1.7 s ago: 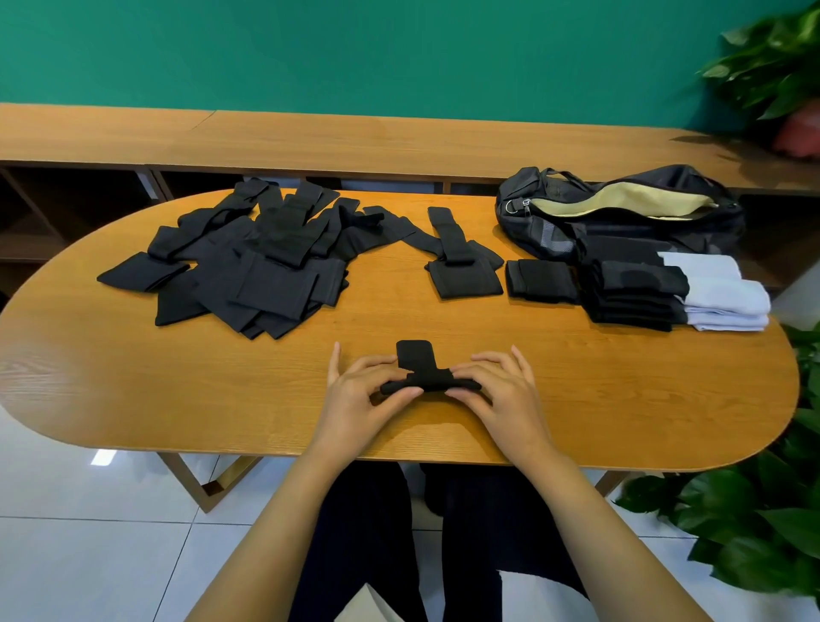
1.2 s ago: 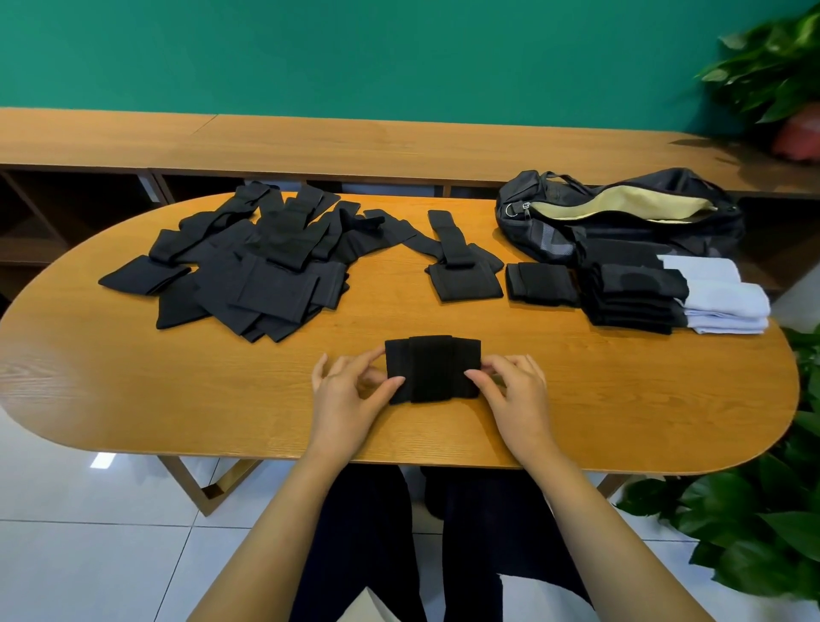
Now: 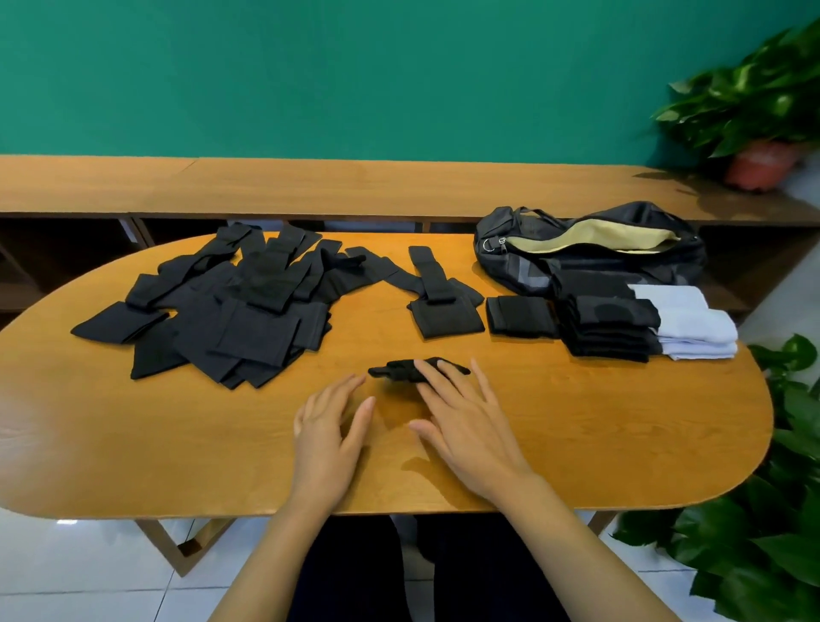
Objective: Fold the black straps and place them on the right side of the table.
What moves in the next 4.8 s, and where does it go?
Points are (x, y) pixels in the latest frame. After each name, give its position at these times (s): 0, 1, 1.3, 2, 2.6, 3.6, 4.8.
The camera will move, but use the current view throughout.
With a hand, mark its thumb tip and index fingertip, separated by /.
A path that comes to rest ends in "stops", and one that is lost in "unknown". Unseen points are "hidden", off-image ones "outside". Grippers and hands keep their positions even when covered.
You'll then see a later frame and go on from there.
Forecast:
black strap: (416, 371) (521, 307) stops
black strap: (446, 313) (446, 313) (444, 313) (455, 349) (459, 355) (448, 386) (446, 379)
black strap: (466, 294) (466, 294) (466, 294) (413, 319) (371, 328) (370, 336) (370, 336)
left hand: (370, 399)/(367, 372) (386, 364)/(388, 353) (379, 363)/(383, 353) (402, 338)/(404, 316) (383, 359)/(372, 345) (438, 400)/(434, 386) (418, 391)/(402, 350)
right hand: (407, 414)/(421, 389) (478, 334)/(488, 312) (425, 354)/(438, 323) (455, 371)/(464, 374) (460, 385)/(468, 373) (471, 398)/(468, 392) (479, 390)/(485, 388)

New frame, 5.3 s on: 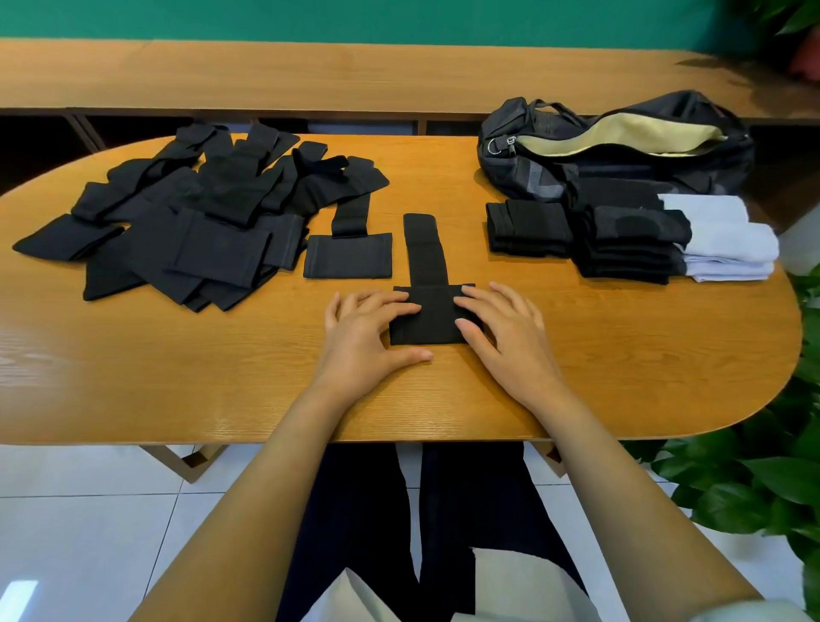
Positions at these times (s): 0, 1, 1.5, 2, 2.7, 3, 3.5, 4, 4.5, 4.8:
left hand: (432, 345)/(418, 297) (416, 321)/(415, 304) (415, 316)/(412, 315) (403, 312)/(398, 305) (404, 319)/(387, 274) (418, 324)/(407, 292) (427, 322)/(424, 305) (423, 323)/(419, 317) (406, 315)/(395, 271) (420, 323)/(398, 272)
right hand: (460, 314)/(455, 294) (452, 328)/(454, 309) (460, 318)/(464, 303) (478, 314)/(482, 308) (473, 318)/(479, 288) (471, 312)/(471, 286) (444, 340)/(447, 301) (457, 329)/(463, 310) (479, 313)/(481, 312) (477, 305)/(476, 283)

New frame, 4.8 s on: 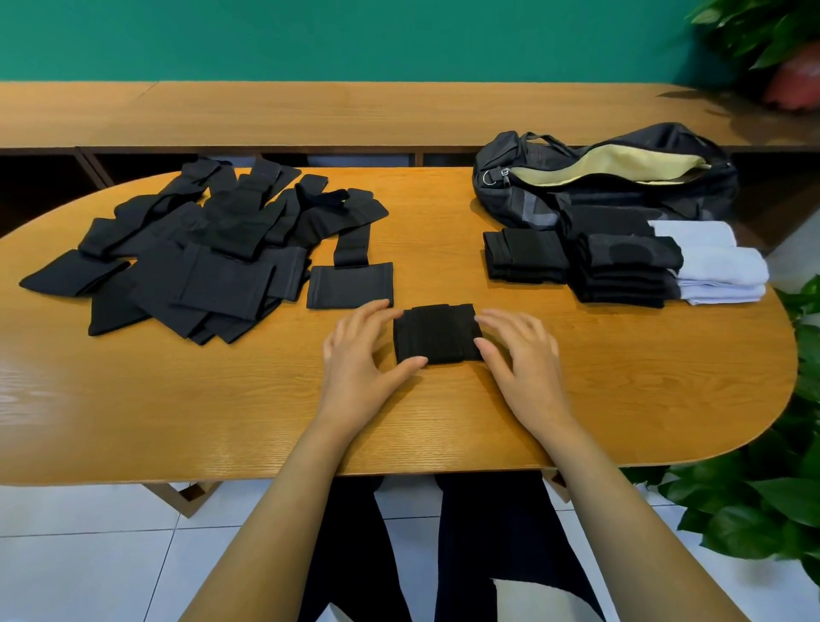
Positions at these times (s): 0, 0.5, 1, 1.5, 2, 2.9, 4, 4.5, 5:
black strap: (437, 333) (428, 321) (512, 231) (525, 240) stops
black strap: (351, 283) (351, 283) (351, 283) (351, 283) (335, 281) (393, 263) (441, 343) (425, 300) (431, 312)
black strap: (225, 283) (225, 283) (225, 283) (225, 283) (225, 283) (282, 270) (308, 285) stops
pile of black straps: (196, 247) (196, 247) (196, 247) (196, 247) (196, 247) (236, 249) (264, 254) (259, 250) (266, 247)
left hand: (423, 353)/(400, 302) (410, 336)/(404, 321) (390, 321)/(371, 290) (386, 320)/(376, 296) (301, 292)/(300, 271) (225, 260)/(189, 253) (377, 310)/(374, 277) (387, 251)/(388, 230) (416, 222)/(409, 201)
right hand: (478, 334)/(476, 312) (450, 354)/(442, 354) (495, 280)/(515, 251) (505, 277)/(519, 258) (339, 291)/(344, 260) (268, 280)/(268, 251) (427, 381)/(421, 360) (424, 268)/(424, 251) (408, 243)/(419, 225)

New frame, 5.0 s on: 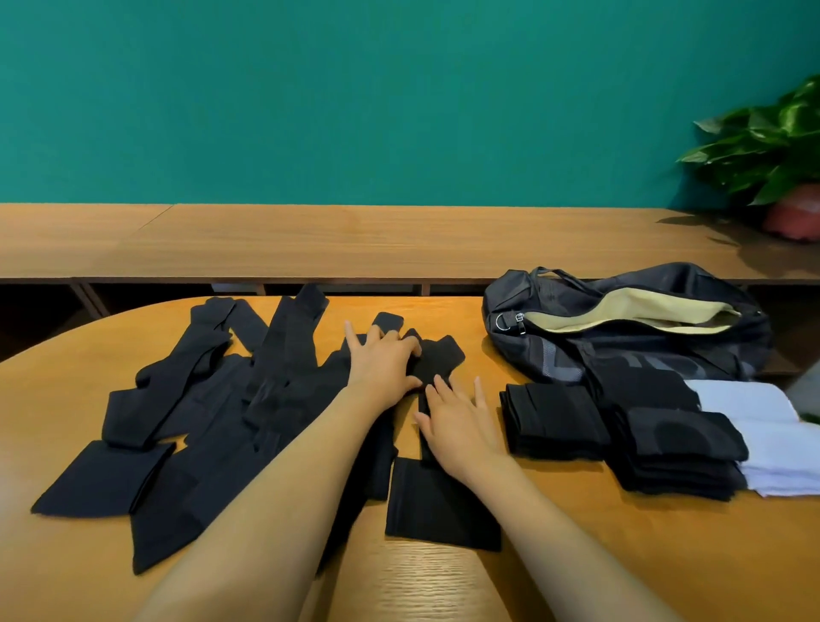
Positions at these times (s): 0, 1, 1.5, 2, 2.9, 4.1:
black strap: (442, 494) (457, 533) (453, 538) (463, 573) (451, 574) outside
pile of black straps: (251, 413) (256, 417) (253, 417) (254, 416) (244, 453) (244, 453)
left hand: (424, 375)/(417, 349) (427, 404)/(428, 387) (415, 389)/(414, 390) (402, 387)/(396, 400) (431, 561)/(424, 527) outside/(415, 619)
right hand: (416, 404)/(427, 377) (421, 432)/(438, 391) (412, 436)/(426, 397) (417, 457)/(435, 418) (471, 600)/(450, 514) outside/(498, 596)

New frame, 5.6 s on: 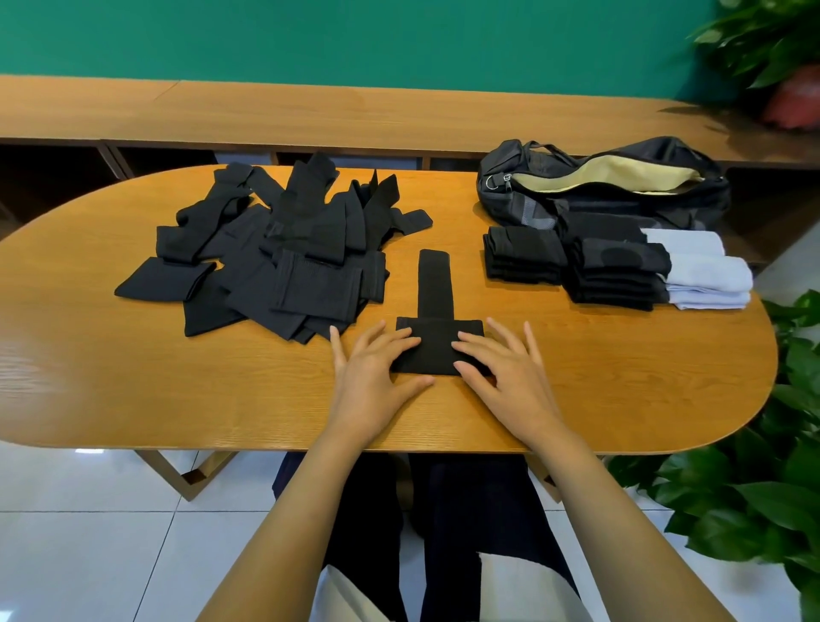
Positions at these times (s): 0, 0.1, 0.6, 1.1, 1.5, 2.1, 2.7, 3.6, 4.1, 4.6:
black strap: (438, 342) (438, 344) (437, 354) (439, 363) (436, 359) (440, 344) (448, 362) (451, 364) (451, 364) (456, 347)
left hand: (434, 370)/(419, 328) (429, 366)/(417, 334) (442, 369)/(424, 357) (428, 363)/(418, 349) (422, 359)/(404, 359) (407, 352)/(395, 344) (413, 358)/(394, 328) (443, 390)/(435, 339) (445, 381)/(436, 360) (423, 365)/(409, 328)
right hand: (457, 358)/(450, 337) (458, 360)/(451, 341) (461, 360)/(454, 357) (454, 360)/(452, 350) (450, 366)/(454, 350) (477, 346)/(478, 342) (481, 338)/(492, 318) (470, 378)/(466, 345) (460, 376)/(457, 349) (464, 332)/(474, 301)

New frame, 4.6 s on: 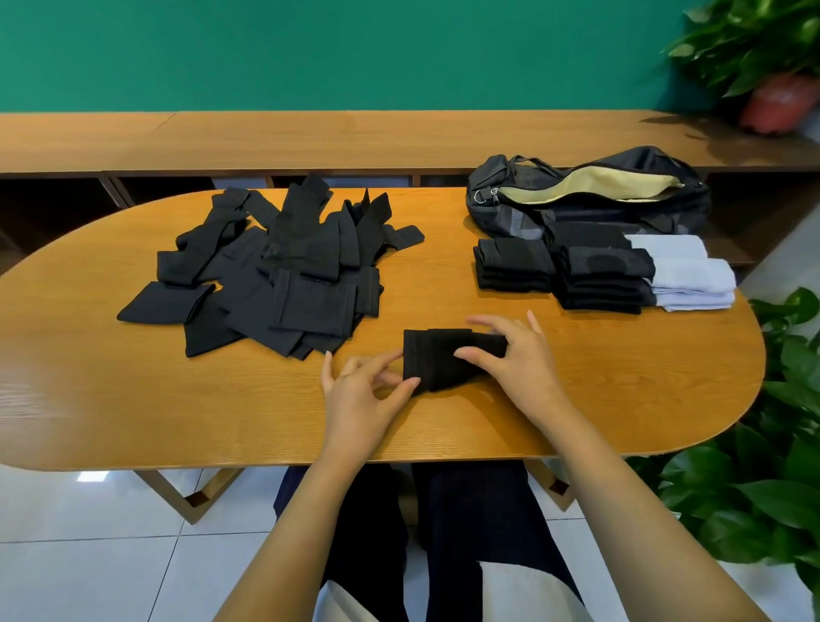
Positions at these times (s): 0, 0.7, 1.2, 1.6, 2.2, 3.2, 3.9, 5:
black strap: (448, 357) (430, 343) (496, 248) (514, 247) stops
black strap: (314, 305) (314, 305) (314, 305) (314, 305) (314, 305) (376, 339) (439, 372) (447, 380)
left hand: (418, 376)/(403, 340) (415, 367)/(405, 351) (377, 327)/(352, 299) (377, 333)/(345, 300) (364, 329)/(345, 302) (298, 333)/(278, 307) (308, 337)/(298, 317) (320, 214)/(312, 201)
right hand: (456, 342)/(465, 311) (448, 379)/(444, 375) (476, 305)/(492, 274) (495, 281)/(509, 257) (447, 289)/(456, 271) (398, 364)/(399, 354) (454, 362)/(448, 344) (450, 282)/(435, 269)

